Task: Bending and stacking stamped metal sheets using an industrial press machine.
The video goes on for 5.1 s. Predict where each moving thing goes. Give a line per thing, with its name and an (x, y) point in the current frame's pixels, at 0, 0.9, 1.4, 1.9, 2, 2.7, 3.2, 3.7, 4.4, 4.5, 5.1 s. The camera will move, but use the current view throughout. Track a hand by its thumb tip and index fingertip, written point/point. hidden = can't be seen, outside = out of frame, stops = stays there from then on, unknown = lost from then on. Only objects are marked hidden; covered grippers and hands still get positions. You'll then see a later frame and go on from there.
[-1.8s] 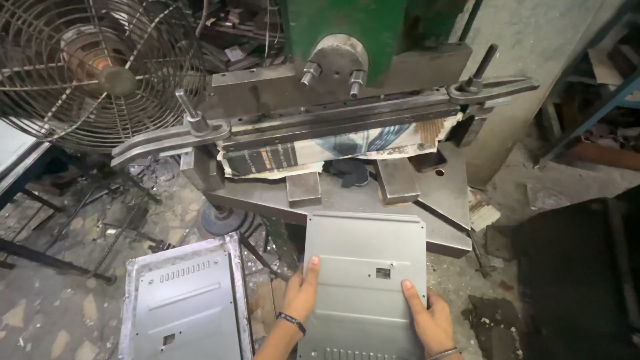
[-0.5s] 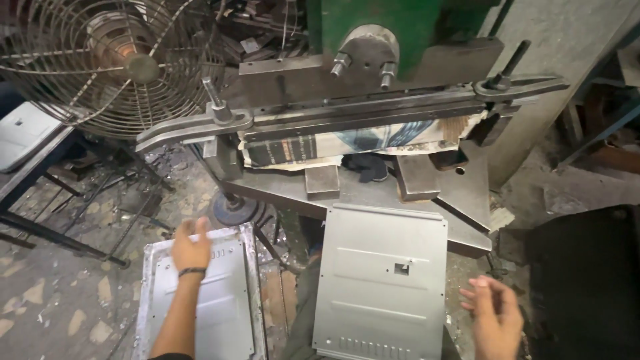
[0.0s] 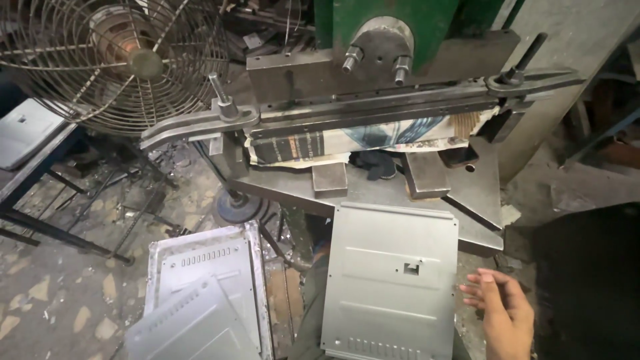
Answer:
stamped grey metal sheet: (249, 282) (387, 192) (398, 179) (395, 184) (391, 177) (318, 267) (399, 188) (396, 177) (396, 178) (395, 175) (402, 270)
right hand: (488, 278)/(482, 273) (438, 187)/(426, 193) (450, 168)/(443, 175) (446, 171)/(438, 175) (444, 174)/(437, 175) (366, 278)/(361, 278) (444, 179)/(435, 190) (441, 163)/(432, 174) (437, 164)/(431, 175) (439, 167)/(434, 176) (439, 279)/(480, 260)

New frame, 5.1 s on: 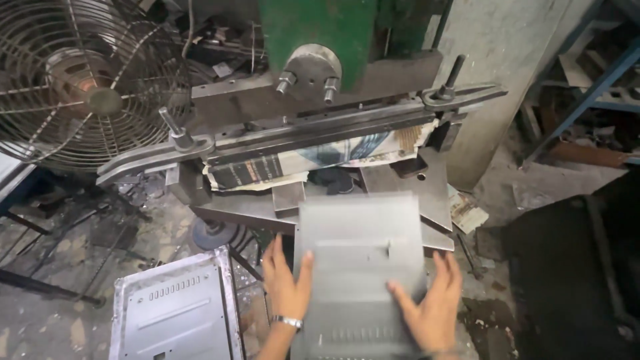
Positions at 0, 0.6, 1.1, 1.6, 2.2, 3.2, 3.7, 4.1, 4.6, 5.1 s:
stamped grey metal sheet: (360, 275) (351, 298) (350, 298) (348, 295) (347, 292) (352, 300) (346, 304) (346, 302) (350, 322) (353, 339)
left hand: (308, 257)/(284, 242) (296, 275)/(299, 275) (297, 275)/(300, 283) (297, 270)/(297, 282) (293, 275)/(302, 278) unknown
right hand: (398, 281)/(433, 260) (379, 309)/(410, 280) (395, 304)/(400, 301) (392, 299)/(394, 302) (392, 300)/(396, 300) (429, 268)/(427, 260) (395, 255)/(409, 240) (388, 249)/(401, 244) (406, 278)/(426, 255) (407, 342)/(405, 326)

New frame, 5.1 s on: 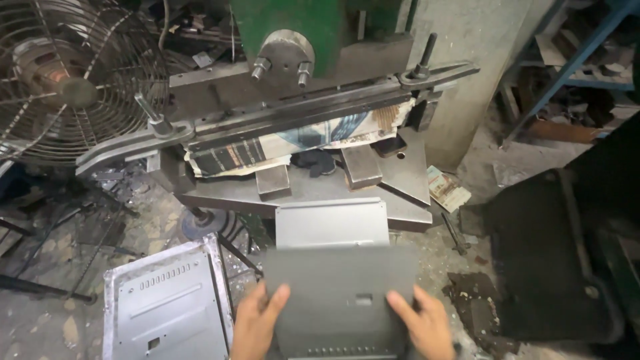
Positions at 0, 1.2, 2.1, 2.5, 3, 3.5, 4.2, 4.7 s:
stamped grey metal sheet: (340, 303) (490, 292) outside outside hidden hidden hidden hidden
stamped grey metal sheet: (331, 225) (331, 225) (331, 225) (331, 225) (331, 225) (333, 280) (333, 277) (334, 275)
left hand: (285, 290)/(286, 277) (423, 248)/(426, 258) (424, 302)/(430, 305) (377, 278)/(383, 284) (273, 221)/(282, 223) (269, 211)/(271, 211) (278, 222)/(278, 210) (279, 224)/(275, 211)
right hand: (391, 302)/(389, 289) (542, 264)/(547, 262) outside outside outside (433, 239)/(433, 229) (383, 220)/(390, 203) (382, 221)/(393, 202)

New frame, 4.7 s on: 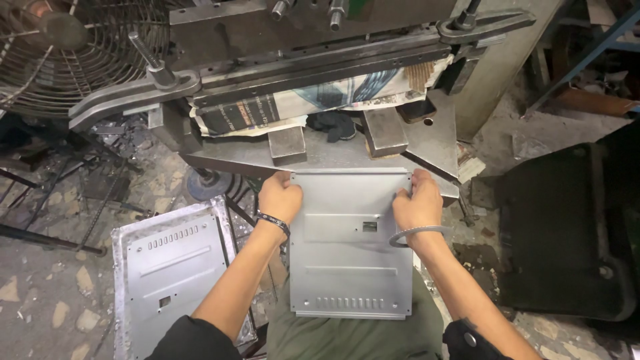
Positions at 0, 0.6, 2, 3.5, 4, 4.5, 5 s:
stamped grey metal sheet: (351, 243) (359, 288) (344, 184) outside outside outside outside
left hand: (293, 187)/(288, 174) (290, 271)/(272, 247) (300, 161)/(301, 160) outside (505, 328)/(490, 331) (471, 301)/(462, 302) (449, 263)/(446, 267)
right hand: (403, 190)/(416, 171) (418, 288)/(422, 265) (391, 161)/(383, 173) outside outside outside outside

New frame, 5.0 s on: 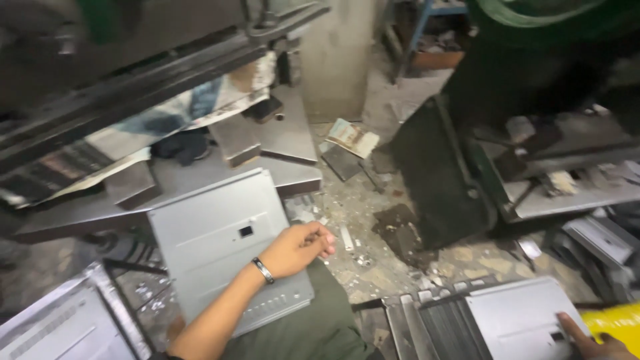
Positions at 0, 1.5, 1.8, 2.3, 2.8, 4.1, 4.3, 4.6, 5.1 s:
stamped grey metal sheet: (525, 328) hidden hidden hidden hidden (494, 299) hidden hidden hidden
stamped grey metal sheet: (228, 248) (220, 256) (211, 259) (201, 281) (214, 270) (352, 228) (482, 250) (599, 325) (539, 344)
left hand: (326, 237)/(328, 241) (156, 229)/(151, 214) (146, 234)/(140, 219) (139, 280)/(117, 270) (157, 294)/(155, 274) (297, 224)/(302, 225) (412, 240)/(421, 241) (506, 299)/(518, 309) (290, 210)/(300, 209)
right hand: (596, 285)/(602, 284) (270, 182)/(274, 164) (260, 186)/(270, 165) (264, 219)/(284, 180) (274, 238)/(273, 226) (400, 188)/(409, 196) (529, 194)/(549, 200) (560, 296)/(594, 305) (561, 328)/(606, 348)

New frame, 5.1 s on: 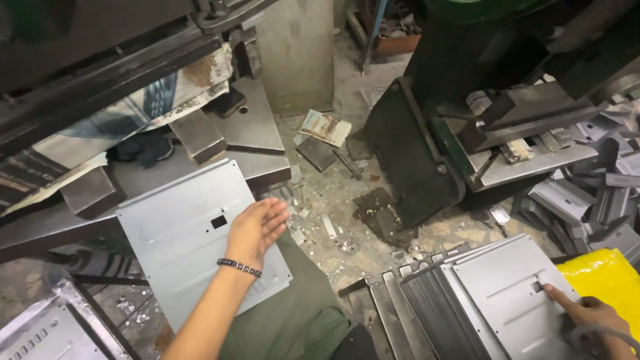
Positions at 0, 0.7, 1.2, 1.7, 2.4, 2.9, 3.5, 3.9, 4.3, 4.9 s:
stamped grey metal sheet: (520, 305) (506, 295) hidden hidden hidden hidden hidden hidden hidden hidden
stamped grey metal sheet: (45, 340) (45, 340) outside outside (62, 268) (79, 157) (87, 150) (88, 149) (91, 154) (85, 191)
left hand: (269, 204)/(279, 203) (223, 214)/(235, 212) outside outside outside/(37, 338) (68, 189)/(101, 183) (73, 179)/(100, 174) (71, 180)/(99, 174) (86, 184)/(108, 180) (10, 192)/(55, 213)
right hand: (538, 288)/(578, 301) (478, 265)/(504, 247) (328, 210)/(326, 208) (280, 229)/(280, 228) (200, 195)/(188, 208) (200, 111)/(219, 111) (201, 110)/(219, 111) (201, 110)/(222, 111) (202, 113)/(210, 120) (258, 128)/(244, 142)

